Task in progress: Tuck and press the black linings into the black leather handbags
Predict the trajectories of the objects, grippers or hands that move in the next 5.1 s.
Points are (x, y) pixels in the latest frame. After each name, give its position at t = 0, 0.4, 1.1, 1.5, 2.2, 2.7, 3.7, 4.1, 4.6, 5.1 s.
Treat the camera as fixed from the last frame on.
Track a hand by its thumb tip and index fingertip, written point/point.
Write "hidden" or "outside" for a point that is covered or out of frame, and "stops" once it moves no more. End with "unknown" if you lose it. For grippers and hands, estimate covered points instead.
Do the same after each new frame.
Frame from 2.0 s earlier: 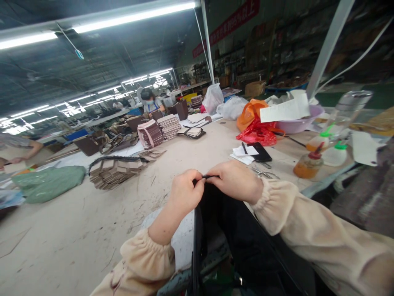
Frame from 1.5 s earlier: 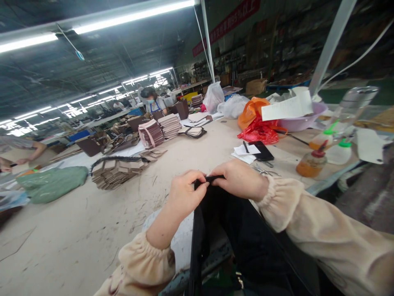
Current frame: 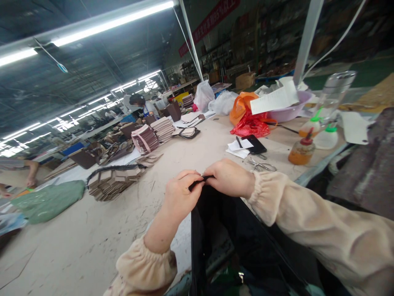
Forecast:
black leather handbag with black lining: (239, 240) (239, 240) (238, 236) (237, 235) (233, 236) (229, 237) (222, 234) stops
left hand: (200, 182)/(205, 180) (200, 182)/(204, 184) (199, 180)/(201, 180) (198, 179)/(200, 180) (195, 181)/(197, 181) (194, 183)/(195, 177) (189, 185)/(190, 178) (189, 184)/(188, 183) (186, 183)/(187, 184) (185, 182)/(186, 184)
right hand: (208, 179)/(204, 182) (208, 180)/(207, 184) (209, 179)/(204, 182) (208, 178)/(208, 184) (202, 179)/(207, 185) (203, 178)/(208, 183) (200, 178)/(207, 183) stops

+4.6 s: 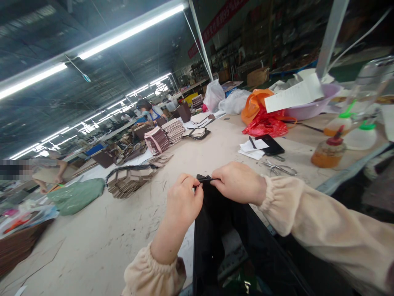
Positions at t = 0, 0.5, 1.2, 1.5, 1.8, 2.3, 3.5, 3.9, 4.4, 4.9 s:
black leather handbag with black lining: (237, 240) (236, 241) (239, 244) (239, 243) (238, 241) (240, 243) (238, 240) (233, 252) (227, 249) (227, 249)
left hand: (198, 184)/(199, 186) (197, 183)/(198, 185) (200, 185)/(198, 188) (199, 185)/(195, 192) (198, 183)/(194, 190) (195, 180)/(194, 189) (191, 189)/(191, 197) (193, 195)/(187, 210) (190, 199)/(182, 210) (187, 190)/(184, 202)
right hand: (213, 181)/(219, 186) (212, 181)/(219, 187) (214, 180)/(220, 185) (215, 180)/(220, 185) (212, 181)/(218, 186) (210, 181)/(215, 187) (311, 255)/(282, 218) (285, 275)/(259, 236) (290, 286)/(261, 244) (294, 285)/(267, 249)

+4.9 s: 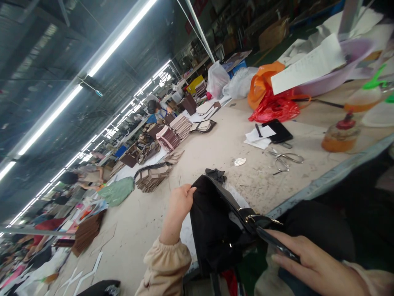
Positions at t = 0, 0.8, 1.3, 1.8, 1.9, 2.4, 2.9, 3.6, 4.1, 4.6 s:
black leather handbag with black lining: (227, 232) (228, 228) (228, 227) (235, 224) (237, 223) (243, 219) (234, 216) (233, 219) stops
left hand: (194, 188)/(192, 197) (198, 182)/(197, 190) (204, 175)/(203, 181) (211, 173)/(214, 169) (213, 174)/(216, 172) (214, 176)/(215, 177) (211, 173)/(209, 168) (209, 175)/(211, 175) (208, 174)/(211, 175) (206, 178)/(212, 176)
right hand: (277, 257)/(260, 231) (277, 253)/(259, 234) (279, 252)/(261, 232) (283, 240)/(267, 225) (285, 235)/(270, 222) (304, 205)/(283, 182) (250, 197)/(237, 178) (251, 194)/(242, 183) (251, 196)/(242, 186) (251, 197)/(241, 188)

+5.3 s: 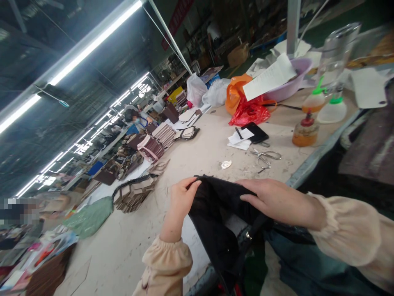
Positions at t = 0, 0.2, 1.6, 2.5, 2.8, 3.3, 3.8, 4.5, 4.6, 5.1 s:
black leather handbag with black lining: (229, 229) (229, 228) (233, 215) (236, 215) stops
right hand: (244, 195)/(234, 189) (245, 194)/(235, 189) (202, 177)/(202, 180) (203, 173)/(202, 178) (203, 173)/(205, 177) (203, 174)/(204, 177) (206, 174)/(202, 176) (203, 176)/(204, 178) stops

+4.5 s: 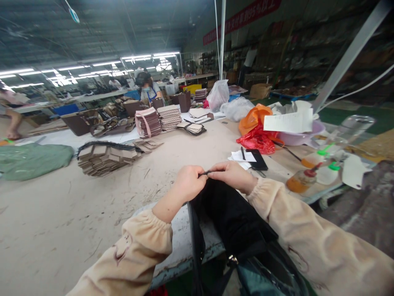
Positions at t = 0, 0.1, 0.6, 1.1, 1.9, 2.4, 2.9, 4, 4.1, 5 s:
black leather handbag with black lining: (231, 227) (231, 227) (230, 227) (231, 226) (221, 233) (215, 242) (216, 244) (221, 243) stops
left hand: (206, 177)/(203, 184) (206, 177)/(203, 184) (205, 176)/(203, 183) (206, 176)/(203, 183) (202, 173)/(203, 176) (203, 174)/(203, 177) (199, 174)/(203, 178) (206, 173)/(206, 175) (205, 172)/(204, 174) (206, 177)/(206, 177)
right hand: (209, 176)/(207, 178) (210, 177)/(207, 178) (209, 176)/(206, 178) (211, 178)/(207, 177) (227, 202)/(221, 201) (243, 226)/(233, 218) (246, 224)/(235, 215) (247, 225)/(236, 215) (247, 225)/(236, 215) (252, 218)/(240, 216)

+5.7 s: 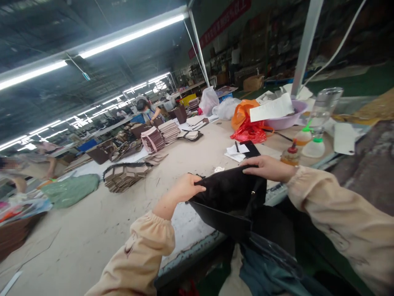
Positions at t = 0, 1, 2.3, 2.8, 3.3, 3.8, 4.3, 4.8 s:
black leather handbag with black lining: (231, 201) (226, 208) stops
left hand: (206, 190)/(202, 193) (207, 187)/(204, 192) (203, 179)/(203, 186) (205, 183)/(205, 186) (204, 185)/(200, 187) (205, 184)/(200, 187) (202, 186)/(200, 189) (203, 181)/(199, 189)
right hand: (244, 172)/(240, 172) (209, 181)/(209, 178) (209, 182)/(214, 184) (209, 181)/(214, 182) (211, 181)/(216, 181) (205, 181)/(212, 181) (206, 181)/(211, 184) (210, 185)/(211, 183)

